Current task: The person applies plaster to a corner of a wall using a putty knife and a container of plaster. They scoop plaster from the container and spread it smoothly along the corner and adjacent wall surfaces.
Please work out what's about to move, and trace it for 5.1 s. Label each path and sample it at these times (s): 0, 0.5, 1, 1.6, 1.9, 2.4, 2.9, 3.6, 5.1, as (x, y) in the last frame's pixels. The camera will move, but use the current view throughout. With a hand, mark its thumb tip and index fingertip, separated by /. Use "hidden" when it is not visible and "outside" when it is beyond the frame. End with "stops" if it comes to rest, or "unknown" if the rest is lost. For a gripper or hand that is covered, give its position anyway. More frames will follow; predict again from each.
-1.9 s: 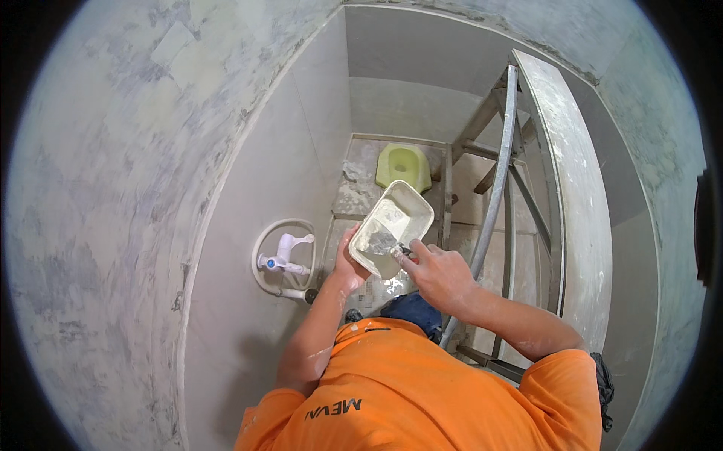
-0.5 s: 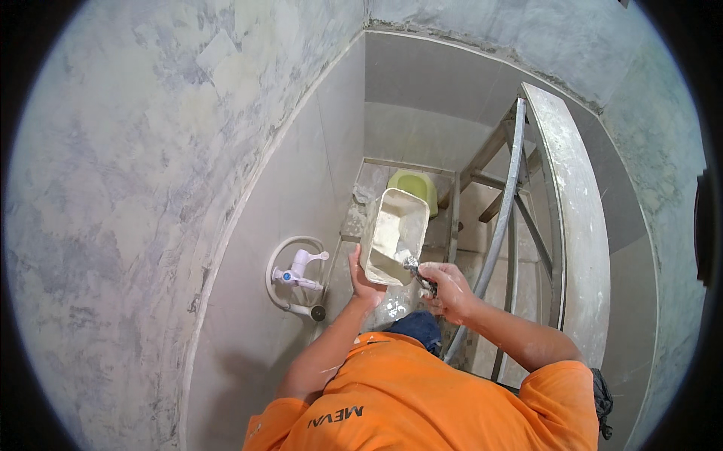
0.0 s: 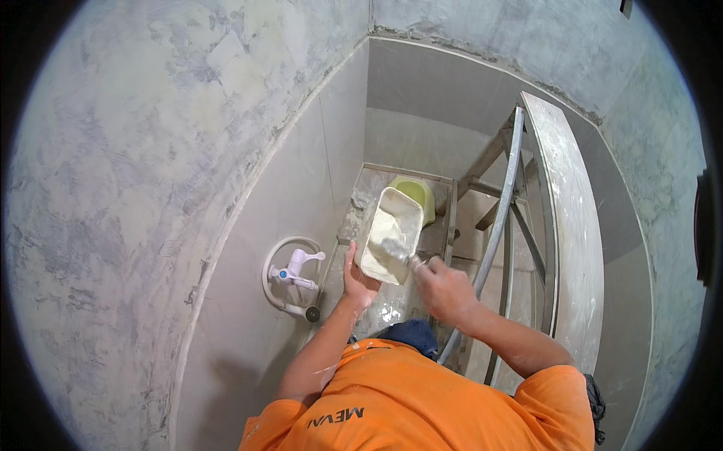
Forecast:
white rectangular plastic plaster container: (391, 236) (388, 242) (372, 237) (384, 238) (384, 231) (404, 243) (400, 246) (369, 239) (385, 245)
putty knife with dark handle: (407, 257) (398, 276) (394, 275) (400, 265) (406, 253) (412, 265) (408, 267) (396, 263) (409, 248)
left hand: (349, 245)/(376, 237) (349, 247)/(373, 243) (335, 247)/(358, 240) (343, 243)/(369, 238) (344, 240)/(371, 234) (374, 248)/(392, 251) (364, 246)/(387, 247) (340, 247)/(359, 239) (356, 246)/(375, 239)
right hand: (422, 288)/(418, 266) (416, 295)/(410, 278) (409, 294)/(412, 290) (410, 272)/(405, 281) (421, 278)/(417, 261) (423, 290)/(416, 269) (422, 291)/(423, 278) (415, 286)/(414, 273) (429, 264)/(426, 264)

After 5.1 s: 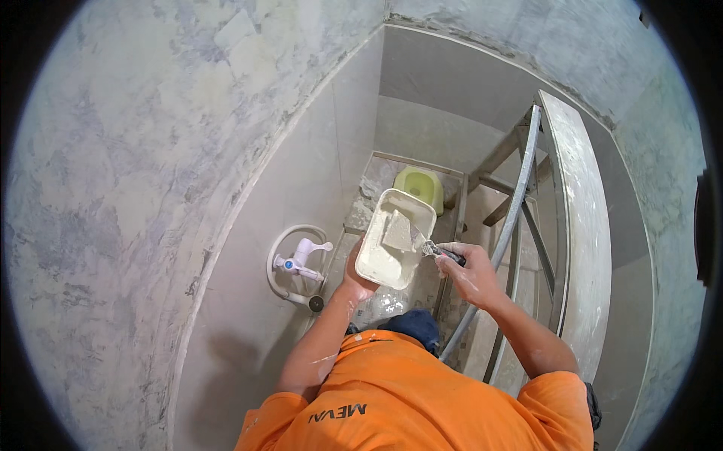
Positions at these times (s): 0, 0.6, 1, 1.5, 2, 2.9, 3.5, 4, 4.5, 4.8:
white rectangular plastic plaster container: (395, 239) (387, 239) (389, 242) (379, 235) (389, 235) (409, 239) (410, 249) (420, 257) (407, 252) (394, 246)
putty knife with dark handle: (421, 245) (420, 244) (402, 279) (403, 273) (405, 269) (418, 263) (415, 273) (421, 272) (412, 273) (423, 242)
left hand: (365, 238)/(385, 232) (352, 238)/(375, 233) (353, 239)/(378, 236) (343, 236)/(368, 230) (354, 242)/(378, 236) (378, 241)/(399, 243) (379, 244)/(399, 249) (390, 249)/(408, 256) (375, 248)/(395, 248) (360, 242)/(382, 241)
right hand: (441, 262)/(437, 262) (441, 267)/(438, 252) (425, 293)/(417, 273) (419, 286)/(424, 289) (418, 276)/(414, 286) (427, 285)/(430, 269) (432, 293)/(434, 282) (432, 302)/(429, 285) (431, 296)/(422, 280) (445, 272)/(436, 255)

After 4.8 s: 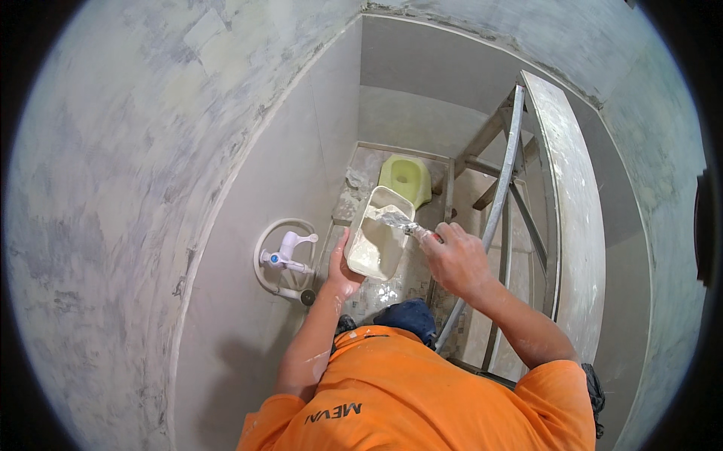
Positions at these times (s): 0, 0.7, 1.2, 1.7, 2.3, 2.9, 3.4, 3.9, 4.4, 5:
white rectangular plastic plaster container: (380, 233) (396, 239) (394, 226) (384, 224) (370, 224) (363, 221) (372, 216) (389, 231) stops
putty knife with dark handle: (407, 227) (411, 238) (402, 247) (395, 253) (405, 222) (383, 265) (398, 231) (416, 236) (414, 242) (421, 223)
left hand: (345, 232)/(368, 229) (364, 232)/(387, 234) (358, 226)/(383, 228) (347, 223)/(372, 221) (330, 226)/(356, 218) (326, 229)/(348, 216) (332, 230)/(358, 215) (350, 233)/(377, 228) stops
right hand: (431, 256)/(421, 239) (424, 264)/(421, 246) (418, 269)/(419, 253) (416, 271)/(413, 252) (422, 249)/(421, 231) (399, 274)/(397, 284) (420, 251)/(417, 246) (431, 264)/(431, 241) (430, 270)/(431, 251) (438, 251)/(438, 232)

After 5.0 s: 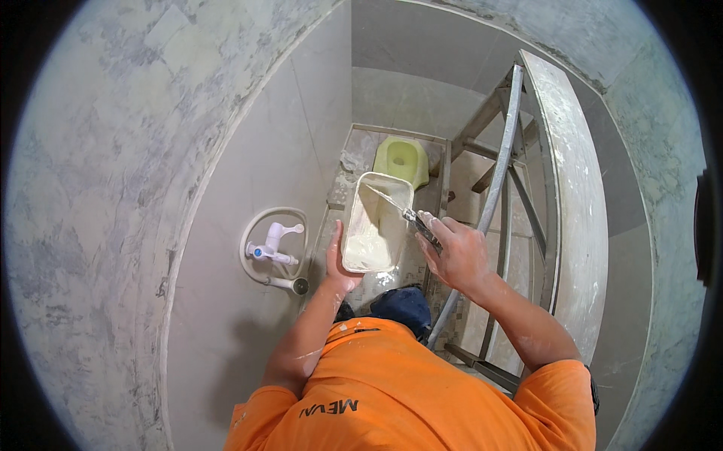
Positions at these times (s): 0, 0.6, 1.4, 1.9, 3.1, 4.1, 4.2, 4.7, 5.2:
white rectangular plastic plaster container: (376, 222) (372, 217) (355, 206) (379, 161) (374, 193) (367, 191) (367, 192) (384, 204) (392, 211)
putty knife with dark handle: (407, 213) (408, 209) (392, 228) (396, 221) (403, 215) (395, 232) (399, 224) (395, 240) (400, 247)
left hand: (335, 221)/(362, 219) (331, 220)/(357, 213) (316, 215)/(342, 202) (333, 171)/(363, 160) (335, 202)/(361, 191) (327, 198)/(353, 188) (324, 198)/(351, 188) (344, 203)/(372, 198) (354, 208)/(381, 204)
right hand: (425, 244)/(426, 223) (424, 237)/(425, 214) (410, 254)/(413, 234) (415, 233)/(411, 248) (426, 239)/(427, 218) (416, 253)/(419, 236) (420, 245)/(421, 226) (412, 265)/(415, 245) (422, 268)/(426, 253)

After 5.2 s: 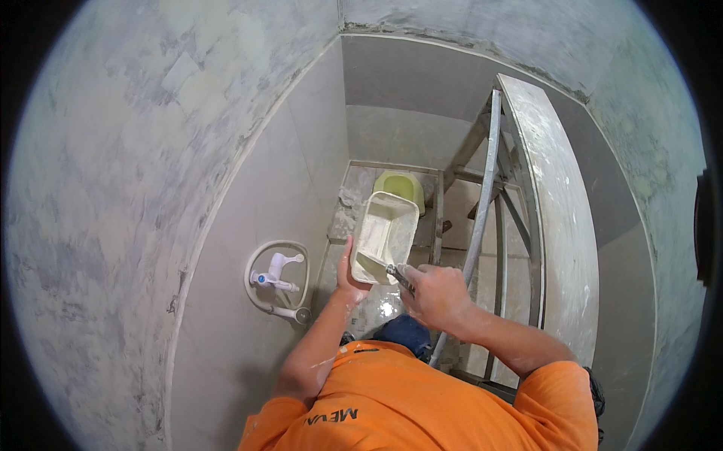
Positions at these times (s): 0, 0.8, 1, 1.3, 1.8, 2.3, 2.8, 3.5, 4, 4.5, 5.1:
white rectangular plastic plaster container: (384, 238) (389, 247) (391, 244) (383, 238) (374, 232) (392, 241) (391, 244) (382, 234) (388, 239) (394, 248) (401, 254)
putty knife with dark handle: (390, 268) (404, 244) (397, 252) (390, 259) (380, 262) (396, 245) (397, 245) (382, 256) (403, 242) (394, 260) (417, 246)
left hand: (349, 237)/(374, 232) (355, 241)/(379, 242) (358, 243)/(381, 242) (350, 235)/(374, 232) (339, 231)/(366, 226) (358, 238)/(382, 238) (356, 239)/(380, 240) (352, 240)/(376, 234) (355, 237)/(378, 236) (360, 241)/(384, 246) (368, 243)/(392, 250)
right hand: (411, 286)/(414, 273) (417, 273)/(419, 265) (408, 283)/(404, 271) (407, 284)/(403, 268) (406, 281)/(399, 262) (410, 276)/(404, 263) (416, 275)/(407, 258) (410, 283)/(396, 266) (421, 267)/(421, 252) (411, 278)/(416, 269) (428, 262)/(435, 258)

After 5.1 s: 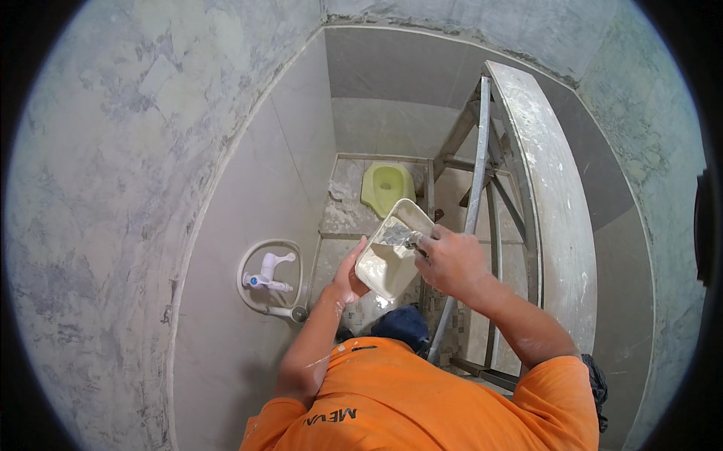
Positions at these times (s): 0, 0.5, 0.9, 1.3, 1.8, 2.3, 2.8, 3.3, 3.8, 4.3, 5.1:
white rectangular plastic plaster container: (394, 248) (387, 238) (392, 232) (376, 229) (356, 216) (354, 217) (360, 210) (327, 206) (316, 201) (294, 205) (276, 188)
putty knife with dark handle: (410, 240) (409, 240) (401, 250) (406, 225) (385, 254) (376, 267) (393, 229) (372, 249) (373, 255) (389, 234) (388, 254)
left hand: (360, 239)/(385, 245) (353, 232)/(379, 236) (359, 226)/(384, 231) (339, 225)/(366, 224) (321, 226)/(347, 217) (314, 227)/(343, 215) (316, 229)/(346, 213) (301, 234)/(329, 214) (292, 224)/(317, 208) (269, 231)/(294, 207) (251, 219)/(274, 188)
right hand: (422, 257)/(430, 251) (422, 257)/(430, 250) (412, 266)/(422, 264) (422, 240)/(427, 231) (396, 265)/(402, 269) (390, 267)/(387, 284) (405, 255)/(405, 256) (398, 278)/(386, 253) (401, 286)/(386, 257) (409, 252)/(403, 241) (401, 259)/(399, 266)

